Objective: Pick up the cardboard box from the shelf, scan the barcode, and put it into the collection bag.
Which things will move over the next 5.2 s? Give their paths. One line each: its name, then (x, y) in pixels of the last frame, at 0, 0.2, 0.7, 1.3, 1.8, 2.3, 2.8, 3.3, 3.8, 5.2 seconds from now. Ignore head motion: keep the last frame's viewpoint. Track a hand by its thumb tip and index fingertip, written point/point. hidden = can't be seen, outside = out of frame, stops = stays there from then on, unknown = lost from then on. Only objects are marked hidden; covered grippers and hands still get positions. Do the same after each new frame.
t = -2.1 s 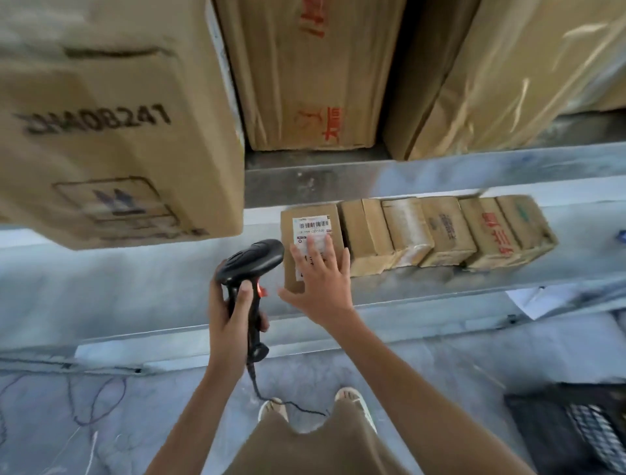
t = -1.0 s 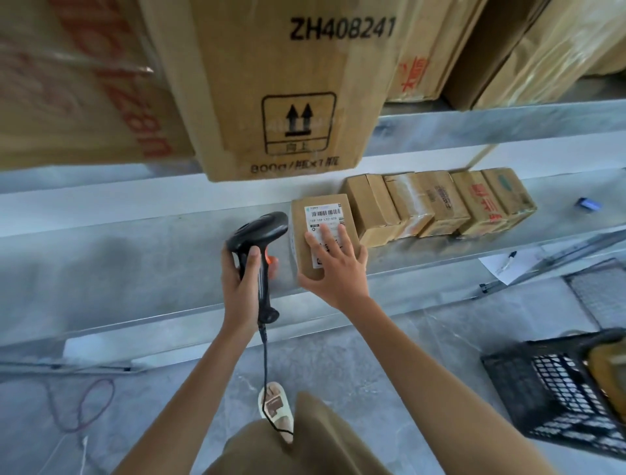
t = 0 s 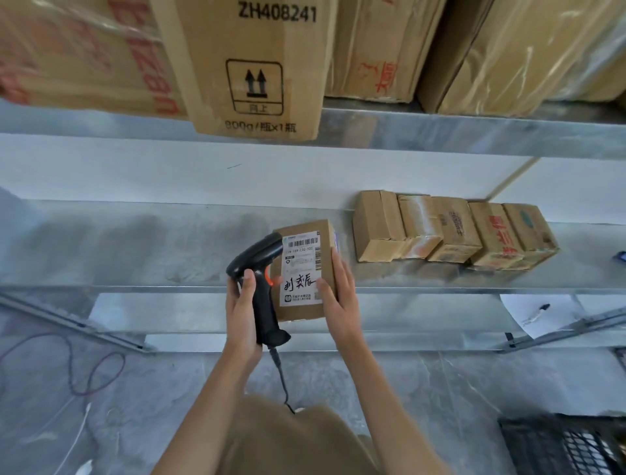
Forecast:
black barcode scanner: (256, 276) (257, 281) (252, 282) (261, 289) (268, 287) (269, 281) (359, 250) (597, 332) outside outside
cardboard box with white and blue tape: (305, 269) (306, 273) (314, 276) (346, 273) (350, 271) (350, 267) (447, 289) outside outside outside
left hand: (254, 270)/(257, 261) (252, 278)/(255, 267) (251, 284)/(253, 266) (267, 296)/(252, 261) (275, 293)/(259, 259) (275, 288)/(260, 254) (363, 250)/(356, 231) (617, 338)/(589, 310) outside outside
right hand: (317, 277)/(331, 248) (315, 281)/(334, 249) (322, 287)/(345, 255) (345, 289)/(369, 258) (348, 286)/(369, 256) (349, 284)/(373, 255) (444, 320)/(484, 300) outside outside outside

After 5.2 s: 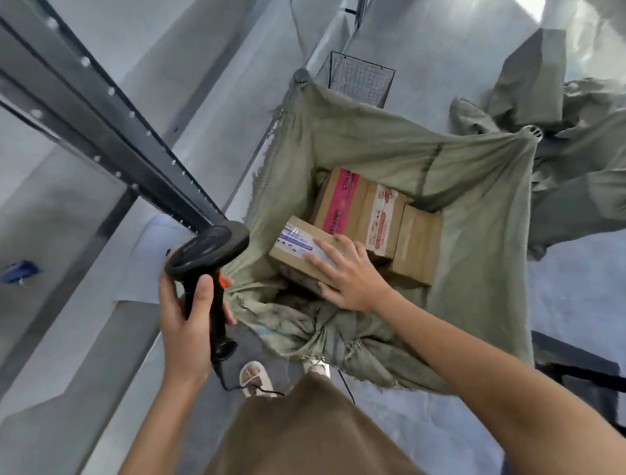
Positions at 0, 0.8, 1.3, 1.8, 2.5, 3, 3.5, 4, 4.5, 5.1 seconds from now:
black barcode scanner: (204, 272) (145, 361) outside hidden hidden hidden outside outside outside hidden
cardboard box with white and blue tape: (308, 255) (317, 280) outside hidden hidden hidden hidden hidden hidden hidden
left hand: (209, 270)/(198, 256) (144, 369)/(139, 336) outside unknown
right hand: (320, 284)/(310, 254) (298, 283)/(294, 250) outside outside outside outside outside outside outside outside

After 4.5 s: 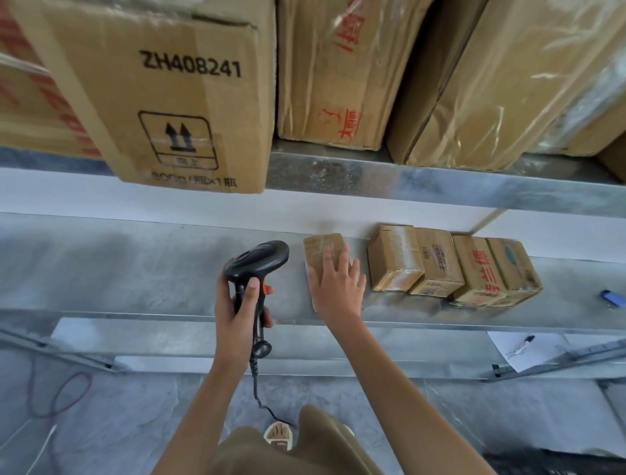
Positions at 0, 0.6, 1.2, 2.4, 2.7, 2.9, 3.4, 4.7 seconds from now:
black barcode scanner: (252, 280) (248, 291) (263, 290) (272, 304) (274, 307) (277, 308) (328, 295) outside
small plain cardboard box: (326, 264) (334, 261) (335, 267) (351, 261) (353, 263) (356, 266) (419, 273) outside
left hand: (254, 277)/(249, 268) (251, 284)/(239, 270) (263, 291)/(250, 262) (272, 304)/(265, 274) (275, 307)/(268, 277) (278, 308)/(271, 278) (330, 294)/(323, 268) outside
right hand: (314, 268)/(330, 247) (336, 275)/(354, 246) (337, 283)/(358, 255) (351, 274)/(374, 248) (352, 275)/(376, 250) (354, 278)/(377, 252) (418, 289)/(446, 266) outside

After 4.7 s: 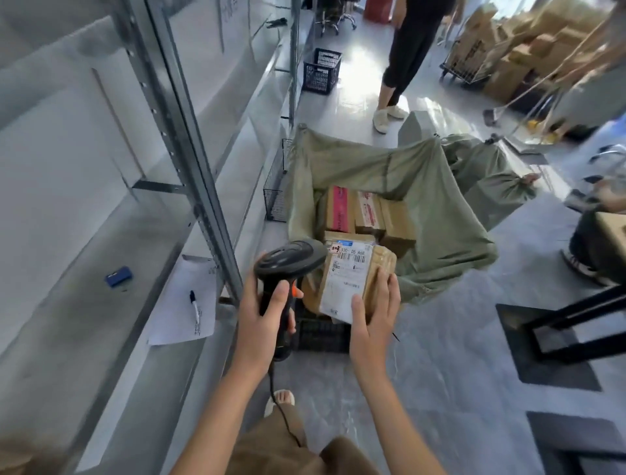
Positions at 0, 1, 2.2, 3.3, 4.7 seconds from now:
black barcode scanner: (285, 279) (361, 209) (328, 267) hidden hidden
small plain cardboard box: (354, 281) (407, 228) (413, 227) hidden hidden
left hand: (286, 278)/(276, 260) (367, 203)/(350, 204) (333, 259)/(314, 263) unknown
right hand: (356, 295)/(382, 267) (413, 254)/(393, 224) (355, 237)/(346, 215) outside outside

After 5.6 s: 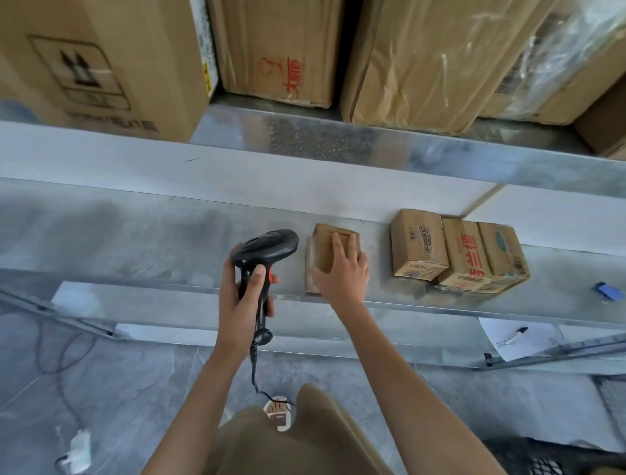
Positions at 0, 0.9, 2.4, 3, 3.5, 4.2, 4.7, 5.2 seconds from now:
black barcode scanner: (260, 268) (251, 271) (267, 274) (330, 251) (560, 313) outside outside outside
small cardboard box with clear tape and handwritten label: (333, 257) (329, 241) (354, 219) (450, 228) outside outside outside outside
left hand: (261, 265)/(254, 249) (251, 270)/(243, 250) (267, 281)/(253, 242) (336, 253)/(320, 222) (574, 317)/(557, 305) outside outside outside
right hand: (312, 265)/(335, 234) (325, 258)/(349, 220) (322, 242)/(383, 208) (391, 255)/(471, 227) (602, 349)/outside outside outside outside

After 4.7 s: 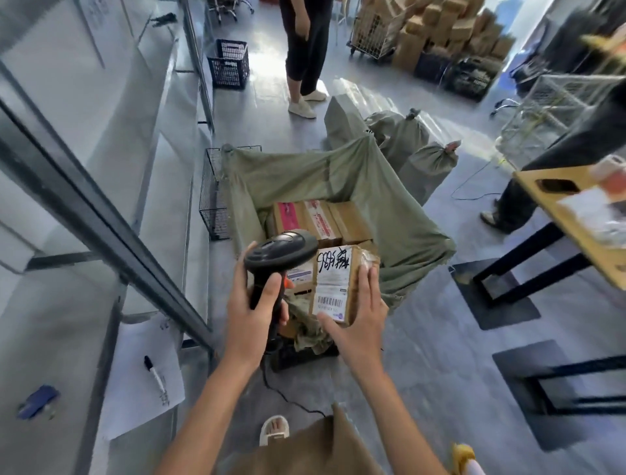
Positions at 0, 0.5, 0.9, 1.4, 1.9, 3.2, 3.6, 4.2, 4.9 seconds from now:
black barcode scanner: (274, 271) (293, 217) (301, 215) (287, 236) outside hidden hidden hidden hidden
small cardboard box with clear tape and handwritten label: (342, 283) (359, 218) (358, 184) (358, 185) (389, 203) hidden hidden hidden hidden
left hand: (281, 271)/(263, 241) (296, 218)/(282, 202) (308, 212)/(288, 204) (289, 239)/(274, 223) outside unknown
right hand: (317, 311)/(366, 262) (344, 243)/(368, 206) (353, 202)/(364, 178) (352, 209)/(366, 180) (250, 285)/(242, 241) unknown

